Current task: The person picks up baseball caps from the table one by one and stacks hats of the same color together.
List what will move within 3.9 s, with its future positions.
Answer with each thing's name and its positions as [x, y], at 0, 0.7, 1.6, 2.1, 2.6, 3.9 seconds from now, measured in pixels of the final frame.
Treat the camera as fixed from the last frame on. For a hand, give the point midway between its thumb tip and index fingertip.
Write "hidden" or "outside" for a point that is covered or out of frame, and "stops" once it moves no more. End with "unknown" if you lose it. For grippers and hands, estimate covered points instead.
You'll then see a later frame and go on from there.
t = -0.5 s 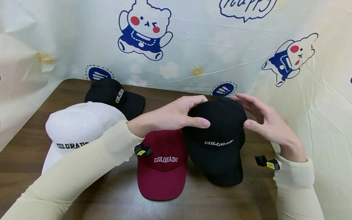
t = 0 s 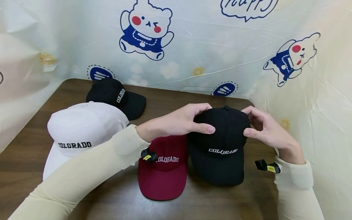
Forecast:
black COLORADO baseball cap: [219, 144] [232, 153] [229, 152] [227, 149] [227, 148] [229, 144]
left hand: [210, 125] [221, 128] [217, 128] [213, 126] [212, 129] [177, 96]
right hand: [235, 125] [245, 131] [240, 134] [240, 132] [241, 132] [242, 117]

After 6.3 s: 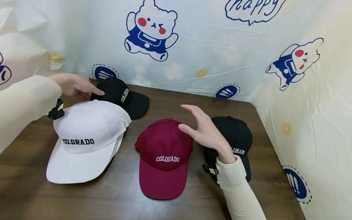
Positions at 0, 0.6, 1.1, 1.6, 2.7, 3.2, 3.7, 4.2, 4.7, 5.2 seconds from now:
black COLORADO baseball cap: [119, 96] [121, 90] [123, 81] [140, 79] [170, 118] [184, 132] [206, 143] [232, 153] [237, 153] hidden
left hand: [93, 93] [100, 76] [117, 66] [136, 58] [167, 91] [171, 106] [190, 119] [219, 127] [226, 129] unknown
right hand: [175, 116] [175, 115] [181, 110] [187, 101] [196, 103] [208, 117] [226, 122] [250, 134] [255, 137] unknown

